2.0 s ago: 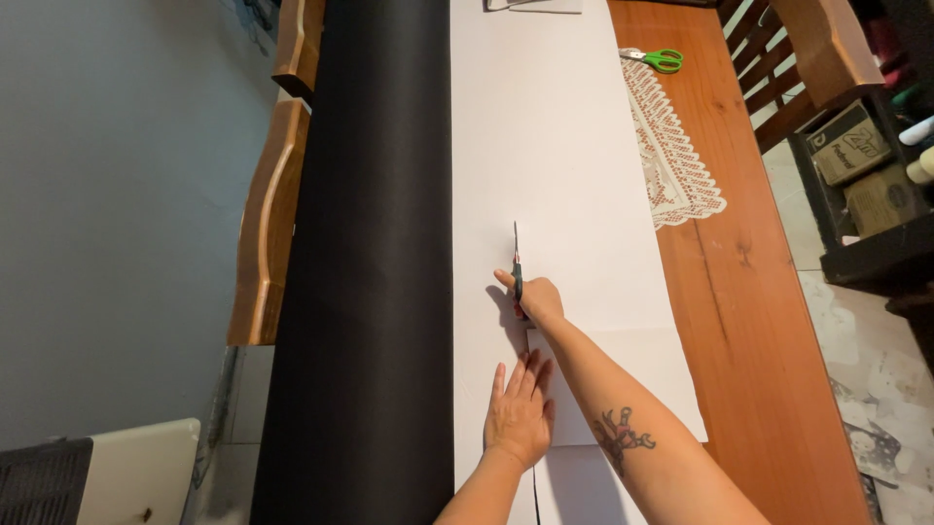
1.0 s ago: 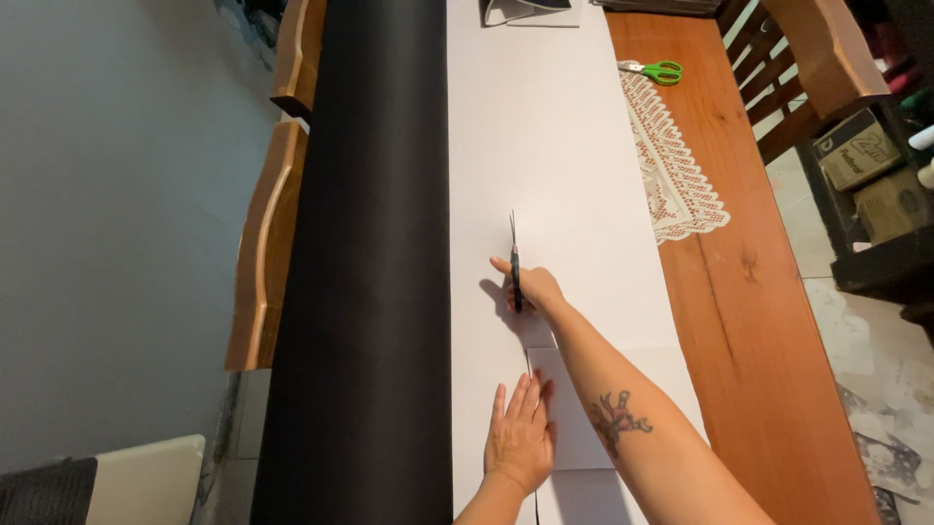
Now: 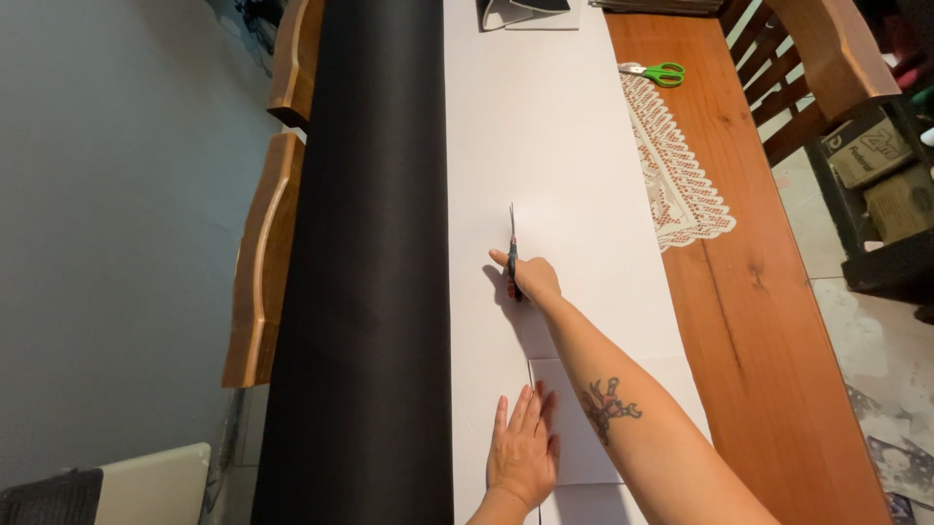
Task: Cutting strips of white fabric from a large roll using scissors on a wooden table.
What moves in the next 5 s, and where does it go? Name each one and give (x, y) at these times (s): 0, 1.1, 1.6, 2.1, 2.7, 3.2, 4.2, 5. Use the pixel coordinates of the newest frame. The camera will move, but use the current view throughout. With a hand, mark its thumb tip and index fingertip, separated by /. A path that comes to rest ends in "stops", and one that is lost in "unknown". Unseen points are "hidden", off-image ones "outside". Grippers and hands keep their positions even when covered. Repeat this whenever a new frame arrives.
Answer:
black and red scissors: (512, 251) (511, 232) (511, 227) (510, 212) (507, 198) (507, 192) (507, 178) (507, 170)
white rectangular template card: (613, 419) (611, 421) (610, 419) (609, 417) (594, 415) stops
right hand: (489, 253)/(511, 285) (487, 232)/(507, 262) (490, 230)/(514, 261) (489, 215)/(511, 242) (485, 199)/(506, 224) (484, 190)/(505, 215) (486, 182)/(510, 207) (488, 175)/(510, 198)

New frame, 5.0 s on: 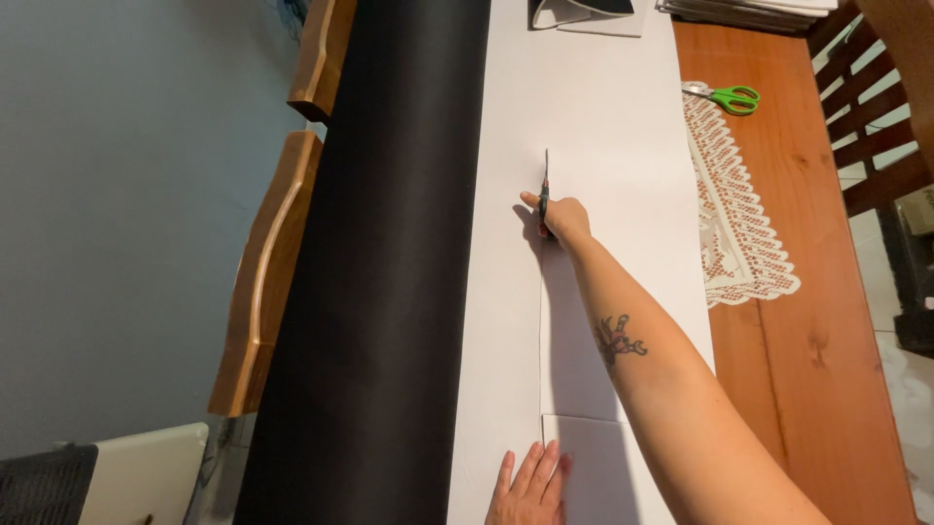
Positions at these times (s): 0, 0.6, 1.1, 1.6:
black and red scissors: (544, 194) (545, 182) (545, 170) (546, 164)
white rectangular template card: (613, 475) (615, 475) (613, 462) (611, 456)
right hand: (522, 196)/(544, 225) (522, 185)/(544, 212) (520, 169)/(538, 197) (518, 160)/(538, 186)

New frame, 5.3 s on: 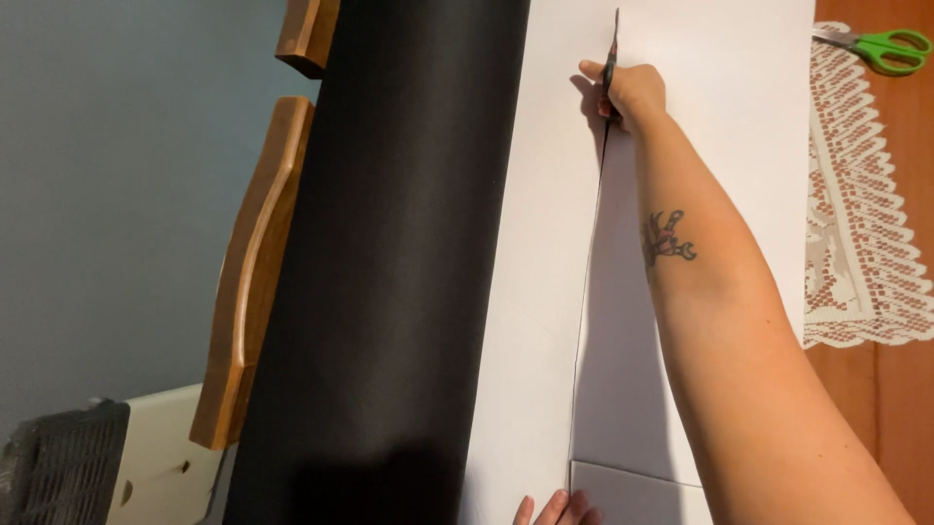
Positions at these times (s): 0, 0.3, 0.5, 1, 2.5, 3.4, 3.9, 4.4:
black and red scissors: (611, 61) (609, 113) (669, 345) outside outside outside outside outside
white rectangular template card: hidden (657, 516) outside outside outside outside outside outside
long white fabric strip: (744, 190) (744, 190) (744, 190) (744, 190) (689, 380) (684, 502) (684, 515) (681, 515)
right hand: (582, 68)/(601, 93) (600, 175)/(581, 134) (641, 370)/(662, 351) outside outside outside outside outside

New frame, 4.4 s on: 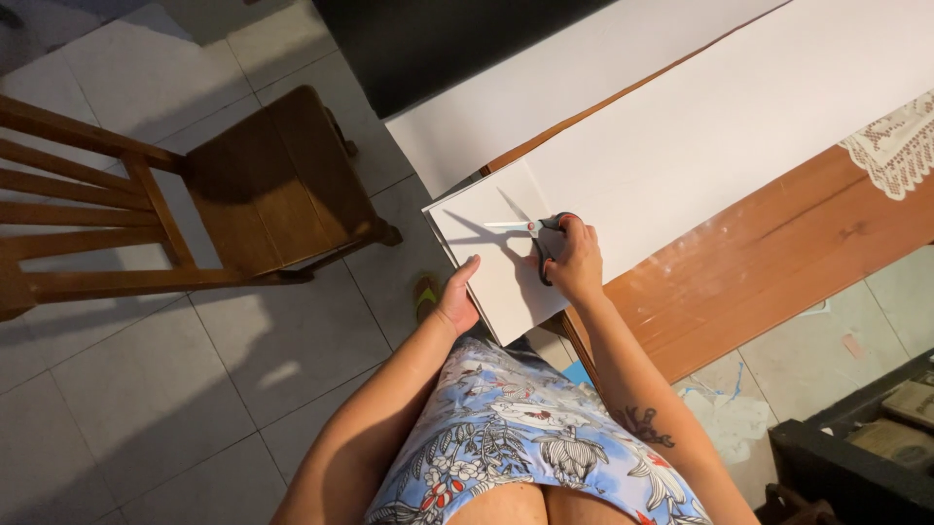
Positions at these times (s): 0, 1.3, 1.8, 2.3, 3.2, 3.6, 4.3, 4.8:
black and red scissors: (534, 229) (569, 235) (648, 349) (617, 318) (605, 304) (605, 296) (607, 283) (592, 272)
right hand: (551, 266)/(559, 228) (559, 267)/(576, 243) (637, 373)/(658, 391) (606, 344)/(624, 355) (590, 329)/(612, 342) (588, 320)/(615, 335) (578, 300)/(610, 317) (571, 287)/(599, 309)

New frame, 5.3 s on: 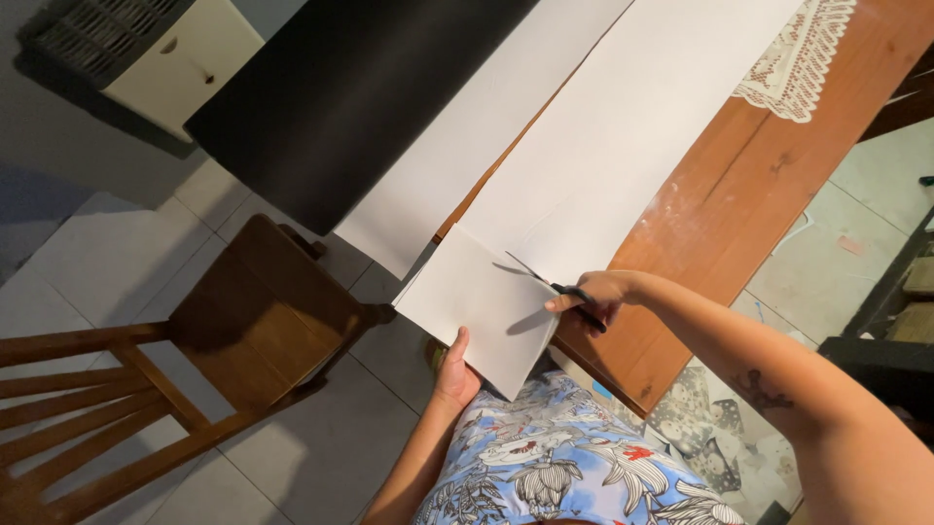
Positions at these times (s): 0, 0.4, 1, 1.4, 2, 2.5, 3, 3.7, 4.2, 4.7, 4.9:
black and red scissors: (558, 289) (552, 289) (550, 290) (537, 280) (524, 271) (509, 260) (500, 254) (511, 256) (505, 133) (371, 43) (383, 37)
white rectangular template card: (477, 308) (481, 311) (480, 311) (482, 311) (485, 312) (486, 310) (488, 313) (481, 324) (365, 163) (311, 89) (307, 75)
long white fabric strip: (595, 153) (596, 154) (597, 154) (596, 153) (597, 152) (600, 152) (661, 70) stops
left hand: (465, 324)/(474, 320) (468, 327)/(477, 325) (467, 328)/(477, 325) (466, 328)/(476, 323) (468, 327)/(477, 323) (469, 328)/(479, 324) (468, 331)/(479, 326) (460, 337)/(463, 329) (350, 188)/(354, 187) (294, 91)/(290, 103) (292, 87)/(279, 93)
right hand: (544, 308)/(576, 326) (537, 313)/(575, 324) (540, 315)/(579, 321) (530, 303)/(559, 308) (521, 291)/(545, 297) (504, 282)/(535, 286) (499, 276)/(516, 278) (500, 289)/(514, 278) (456, 164)/(469, 138) (393, 88)/(390, 57) (394, 73)/(396, 53)

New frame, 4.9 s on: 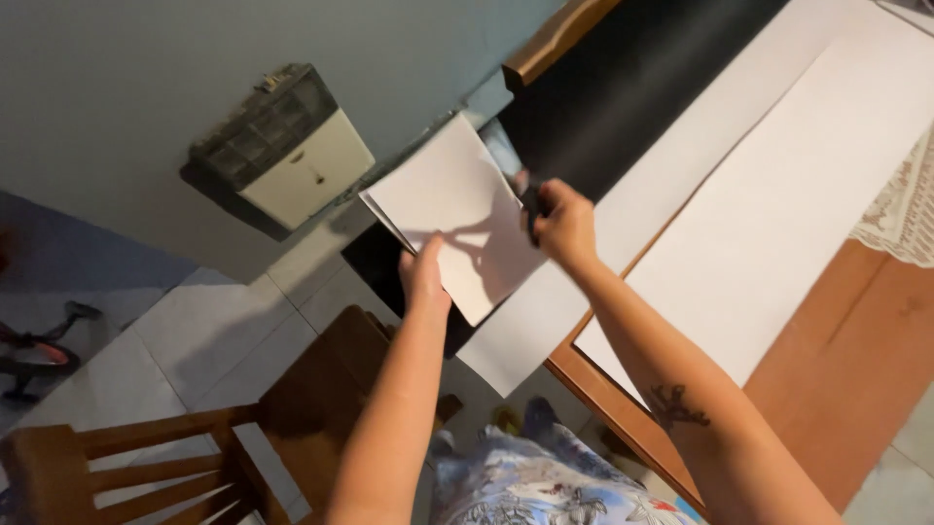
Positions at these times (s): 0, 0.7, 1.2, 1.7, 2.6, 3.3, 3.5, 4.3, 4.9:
black and red scissors: (525, 190) (716, 301) (718, 312) (686, 309) (680, 318) (751, 309) (808, 363) (801, 383) (795, 381)
white rectangular template card: (457, 219) (658, 324) (663, 339) (659, 345) (654, 349) (670, 353) stops
rectangular white fabric piece: (445, 227) (477, 236) stops
left hand: (447, 232)/(429, 232) (576, 385)/(583, 379) (590, 387)/(595, 370) (606, 399)/(610, 380) (605, 401)/(614, 385) (679, 386)/(652, 360) (707, 374)/(686, 338) (700, 361)/(684, 328) (701, 360)/(681, 327)
right hand: (531, 218)/(536, 203) (717, 327)/(717, 307) (712, 344)/(715, 325) (710, 330)/(698, 305) (704, 338)/(691, 315) (748, 348)/(756, 317) (812, 394)/(820, 386) (801, 409)/(821, 413) (796, 412)/(825, 414)

